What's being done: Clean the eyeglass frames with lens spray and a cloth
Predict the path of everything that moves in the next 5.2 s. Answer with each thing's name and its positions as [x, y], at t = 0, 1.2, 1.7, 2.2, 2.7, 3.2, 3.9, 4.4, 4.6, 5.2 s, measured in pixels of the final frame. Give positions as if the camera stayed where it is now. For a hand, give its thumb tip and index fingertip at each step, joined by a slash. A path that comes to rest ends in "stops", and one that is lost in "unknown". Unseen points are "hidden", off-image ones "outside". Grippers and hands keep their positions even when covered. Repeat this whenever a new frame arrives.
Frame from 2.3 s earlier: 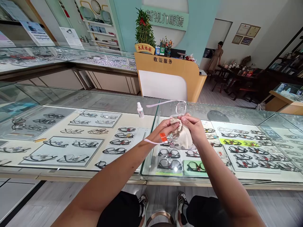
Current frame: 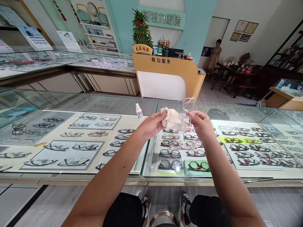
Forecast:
clear eyeglasses with orange tag: [187, 112] [181, 116] [180, 116] [181, 115] [181, 115] [181, 115] [181, 115] [181, 115] [187, 113] [191, 112]
cream cleaning cloth: [172, 119] [179, 130] [179, 129] [178, 128] [177, 127] [177, 128] [177, 127] [178, 127] [178, 124] [172, 110]
left hand: [167, 110]/[169, 116] [181, 127]/[183, 126] unknown
right hand: [189, 113]/[189, 115] [180, 118]/[179, 119] [181, 117]/[180, 118] [179, 118]/[180, 119] [178, 118]/[179, 119] [180, 117]/[179, 118] [180, 117]/[180, 119] [180, 117]/[181, 119] [186, 113]/[186, 117] [192, 109]/[189, 114]

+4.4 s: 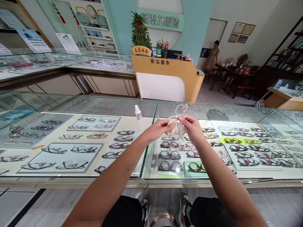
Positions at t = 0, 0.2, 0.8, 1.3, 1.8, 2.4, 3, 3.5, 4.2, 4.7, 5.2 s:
clear eyeglasses with orange tag: [180, 117] [186, 114] [190, 113] [183, 120] [176, 116] [174, 120] [173, 122] [171, 125] [171, 124] [179, 119] [189, 112]
cream cleaning cloth: [177, 129] [177, 125] [171, 112] [174, 116] [174, 111] [176, 114] [175, 116] [176, 119] [176, 118] [156, 109] [151, 113]
left hand: [178, 123]/[173, 131] [175, 121]/[174, 126] [172, 122]/[171, 119] [173, 129]/[175, 129] [170, 119]/[164, 117] [175, 120]/[171, 118] [172, 120]/[171, 117] [172, 117]/[169, 122] [171, 117]/[168, 121] [152, 104]/[152, 102] [152, 110]/[150, 107]
right hand: [179, 118]/[180, 120] [185, 114]/[185, 118] [191, 111]/[189, 115] [184, 114]/[183, 119] [180, 118]/[179, 119] [177, 122]/[176, 122] [174, 124]/[176, 128] [173, 126]/[173, 128] [173, 126]/[172, 127] [182, 118]/[180, 119] [191, 111]/[189, 112]

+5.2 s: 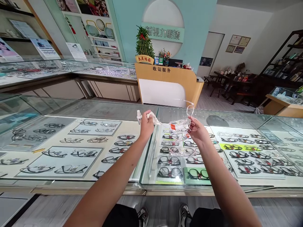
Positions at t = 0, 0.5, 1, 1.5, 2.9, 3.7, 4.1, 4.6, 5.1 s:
clear eyeglasses with orange tag: [188, 117] [193, 116] [184, 119] [182, 122] [192, 75] hidden hidden hidden hidden
cream cleaning cloth: [152, 118] [149, 124] stops
left hand: [154, 115]/[151, 112] [174, 128]/[173, 118] [177, 128]/[176, 125] [175, 126]/[173, 126] [147, 56]/[156, 66] unknown
right hand: [190, 117]/[189, 118] [194, 116]/[193, 116] [187, 118]/[186, 119] [193, 117]/[193, 115] [256, 60]/[227, 57] unknown

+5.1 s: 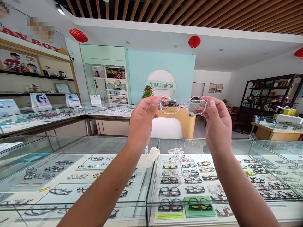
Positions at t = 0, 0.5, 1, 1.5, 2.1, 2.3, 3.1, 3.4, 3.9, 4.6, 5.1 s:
clear eyeglasses with orange tag: [183, 105] [175, 126] [173, 140] [171, 140] [169, 141] [169, 141] [168, 142] [168, 142] [171, 142] [169, 144] [174, 144]
left hand: [156, 99]/[160, 99] [162, 124]/[162, 124] [163, 141]/[163, 143] [164, 143]/[164, 144] [164, 143]/[166, 145] [163, 144]/[165, 145] [163, 143]/[166, 144] [164, 144]/[167, 146] [167, 145]/[170, 146] [172, 151]/[172, 153] [174, 156]/[173, 158]
right hand: [210, 101]/[203, 99] [189, 124]/[187, 123] [182, 140]/[181, 140] [182, 142]/[179, 142] [181, 142]/[176, 144] [180, 143]/[175, 145] [178, 145]/[176, 147] [176, 147]/[175, 147] [171, 153]/[171, 154] [172, 153]/[172, 150] [184, 148]/[182, 149]

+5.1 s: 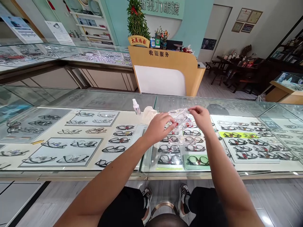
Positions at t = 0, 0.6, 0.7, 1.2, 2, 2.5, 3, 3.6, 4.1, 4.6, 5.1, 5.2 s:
clear eyeglasses with orange tag: [179, 114] [180, 121] [182, 121] [173, 115] stops
clear pinkish eyeglasses: hidden [178, 112] [178, 112] [186, 110] [181, 110] [170, 116] [171, 116] [173, 117] [173, 115] [176, 114] stops
left hand: [175, 124]/[173, 125] [174, 126]/[174, 128] [174, 126]/[174, 127] [180, 131]/[179, 132] [182, 130]/[180, 129] [173, 117]/[171, 120] [173, 117]/[172, 118] [172, 119]/[172, 119] [166, 113]/[169, 114] [162, 112]/[165, 108] [173, 121]/[176, 115] [173, 121]/[176, 115]
right hand: [190, 112]/[187, 113] [186, 126]/[187, 128] [187, 126]/[187, 128] [195, 111]/[193, 112] [186, 112]/[184, 113] [175, 118]/[171, 117] [177, 119]/[173, 118] [174, 120]/[174, 120] [177, 119]/[177, 120] [178, 116]/[178, 117] stops

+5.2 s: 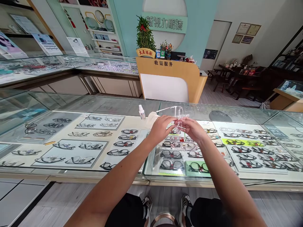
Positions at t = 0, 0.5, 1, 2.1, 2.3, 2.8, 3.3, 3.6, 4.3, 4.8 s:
small white spray bottle: [142, 112] [142, 112] [142, 112] [142, 112] [141, 112] [140, 112] [158, 120] [162, 122] [167, 124] [170, 125]
clear pinkish eyeglasses: [180, 118] [180, 117] [189, 113] [189, 112] [198, 109] [191, 112] [182, 115] [176, 120] [176, 119] [181, 115]
left hand: [175, 126]/[178, 120] [177, 124]/[177, 119] [176, 123]/[172, 125] [175, 127]/[176, 123] [154, 112]/[154, 106] [145, 112]/[142, 111] [153, 106]/[159, 124] [163, 112]/[165, 126] [170, 118]/[168, 127] [175, 124]/[170, 132]
right hand: [181, 120]/[181, 121] [182, 118]/[181, 120] [190, 114]/[189, 115] [192, 113]/[187, 112] [198, 110]/[194, 109] [191, 114]/[189, 114] [182, 120]/[181, 121] [176, 123]/[176, 126] [178, 122]/[176, 124] [182, 118]/[181, 120]

